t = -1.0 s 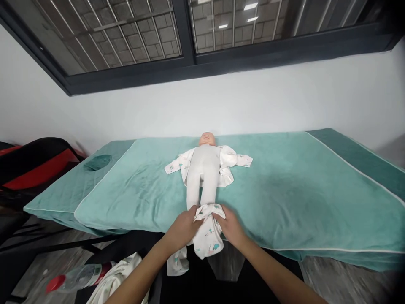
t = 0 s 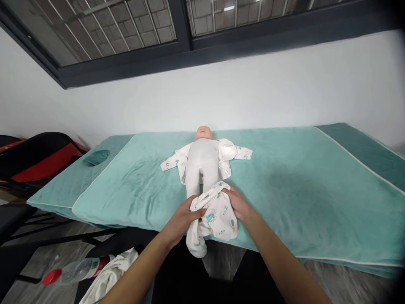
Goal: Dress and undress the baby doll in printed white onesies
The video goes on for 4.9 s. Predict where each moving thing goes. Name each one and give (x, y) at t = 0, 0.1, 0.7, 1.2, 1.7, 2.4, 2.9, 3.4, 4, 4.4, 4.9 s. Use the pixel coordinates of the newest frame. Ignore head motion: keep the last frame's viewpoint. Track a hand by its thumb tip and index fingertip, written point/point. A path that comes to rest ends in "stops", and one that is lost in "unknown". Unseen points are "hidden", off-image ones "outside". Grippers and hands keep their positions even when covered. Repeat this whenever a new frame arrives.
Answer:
white printed baby pants: (212, 215) (212, 215) (214, 223) (214, 217) (209, 204) (205, 192) (196, 194) (196, 194) (198, 194) (198, 196) (197, 191)
left hand: (209, 208)/(209, 200) (207, 207)/(208, 201) (205, 210)/(206, 201) (205, 195)/(207, 192) (207, 168)/(208, 170) (192, 163)/(194, 165) (184, 166)/(186, 166) (186, 173)/(189, 169) (185, 175)/(190, 171) (181, 167)/(184, 169) (192, 179)/(193, 174)

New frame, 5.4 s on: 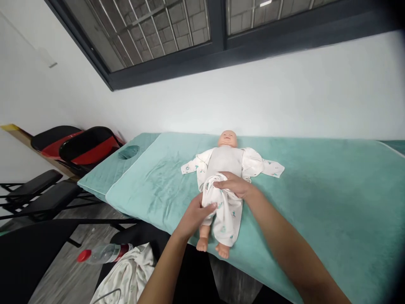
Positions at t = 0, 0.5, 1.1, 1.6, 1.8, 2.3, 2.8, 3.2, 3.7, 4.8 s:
white printed baby pants: (221, 209) (219, 217) (215, 237) (217, 238) (216, 237) (214, 228) (218, 232) (218, 229) (212, 224) (217, 207)
baby doll in an open printed top: (225, 166) (225, 166) (223, 174) (224, 175) (224, 174) (224, 173) (225, 174) (225, 173) (226, 172) (224, 166)
left hand: (215, 198)/(215, 192) (204, 212)/(204, 204) (198, 249)/(194, 239) (200, 250)/(203, 239) (200, 247)/(206, 240) (196, 217)/(198, 211) (204, 256)/(206, 233) (207, 233)/(198, 226) (198, 200)/(192, 196) (200, 181)/(199, 180)
right hand: (214, 187)/(208, 186) (211, 211)/(209, 206) (213, 218)/(206, 217) (213, 222)/(204, 218) (212, 222)/(204, 217) (210, 216)/(202, 206) (213, 217)/(203, 209) (215, 218)/(202, 208) (209, 211)/(202, 200) (235, 159)/(236, 162)

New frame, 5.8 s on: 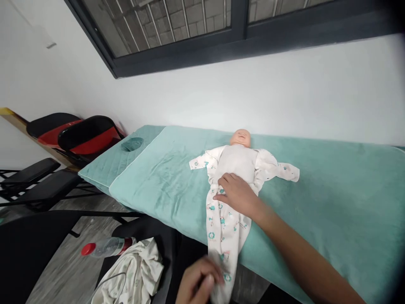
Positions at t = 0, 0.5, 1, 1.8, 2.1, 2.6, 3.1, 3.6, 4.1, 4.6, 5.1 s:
white printed baby pants: (226, 234) (224, 243) (239, 270) (237, 241) (237, 226) (238, 239) (247, 251) outside (246, 281) outside outside
baby doll in an open printed top: (235, 169) (233, 173) (232, 179) (235, 172) (233, 163) (229, 166) (232, 169) stops
left hand: (208, 261)/(214, 267) (211, 214)/(215, 212) (227, 287)/(225, 291) (222, 252)/(222, 237) (229, 223)/(226, 219) (228, 248)/(232, 244) (237, 272)/(238, 268) outside (210, 256)/(209, 249) (199, 216)/(206, 227) (214, 224)/(202, 227)
right hand: (214, 197)/(220, 189) (218, 223)/(219, 221) (228, 231)/(243, 235) (245, 187)/(252, 178) (243, 171)/(250, 162) (240, 235)/(247, 229) (249, 259)/(262, 263) outside (294, 259)/(292, 266) outside/(278, 302) outside/(225, 284)

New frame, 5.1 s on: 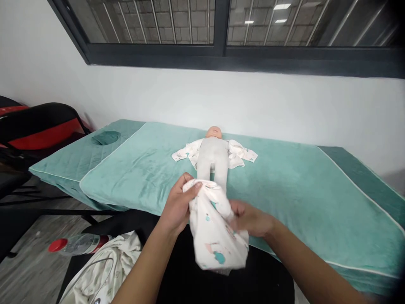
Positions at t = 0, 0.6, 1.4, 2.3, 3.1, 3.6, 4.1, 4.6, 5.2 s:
white printed baby pants: (216, 226) (226, 253) (216, 231) (215, 235) (225, 214) (213, 210) (215, 199) (215, 195) (213, 185)
left hand: (203, 183)/(193, 190) (221, 213)/(220, 209) (207, 195)/(207, 188) (216, 234)/(218, 222) (219, 215)/(221, 208) (210, 199)/(210, 198) (218, 186)/(217, 178) (219, 184)/(218, 174) (202, 161)/(204, 158)
right hand: (225, 230)/(210, 221) (247, 215)/(226, 226) (220, 237)/(204, 223) (219, 231)/(215, 229) (225, 209)/(222, 209) (222, 202)/(220, 196) (228, 188)/(227, 186) (229, 187)/(228, 180) (242, 173)/(239, 174)

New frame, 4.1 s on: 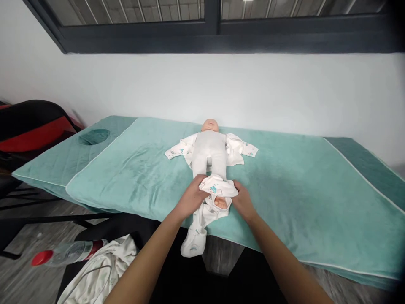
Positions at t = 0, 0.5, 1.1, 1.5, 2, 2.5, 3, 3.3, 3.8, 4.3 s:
white printed baby pants: (211, 204) (211, 199) (208, 188) (202, 184) (199, 182) (199, 185) (200, 186) (202, 187) (202, 185) (203, 184)
left hand: (213, 189)/(213, 180) (215, 188)/(214, 176) (194, 162)/(197, 158) (202, 160)/(203, 158) (193, 159)/(196, 160) (196, 170)/(196, 165) (199, 176)/(200, 171) (196, 163)/(196, 163) (195, 165)/(195, 162) (196, 169)/(198, 166)
right hand: (225, 190)/(224, 188) (226, 191)/(225, 181) (240, 173)/(238, 174) (218, 164)/(216, 164) (209, 162)/(207, 158) (203, 163)/(199, 163) (201, 168)/(197, 168) (202, 182)/(196, 179) (201, 172)/(196, 172) (204, 167)/(198, 165)

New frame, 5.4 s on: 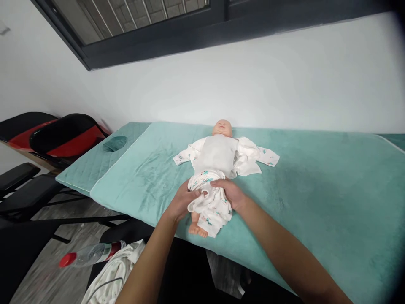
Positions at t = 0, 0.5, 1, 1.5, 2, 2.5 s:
white printed baby pants: (210, 203) (211, 203) (200, 222) (198, 231) (200, 229) (200, 218)
left hand: (202, 189)/(207, 178) (204, 190)/(197, 170) (189, 217)/(182, 217) (191, 234)/(188, 228) (190, 230)/(191, 224) (186, 219)/(181, 210)
right hand: (211, 185)/(204, 182) (205, 196)/(200, 184) (197, 213)/(193, 202) (192, 229)/(192, 214) (191, 224)/(189, 213) (192, 216)/(188, 202)

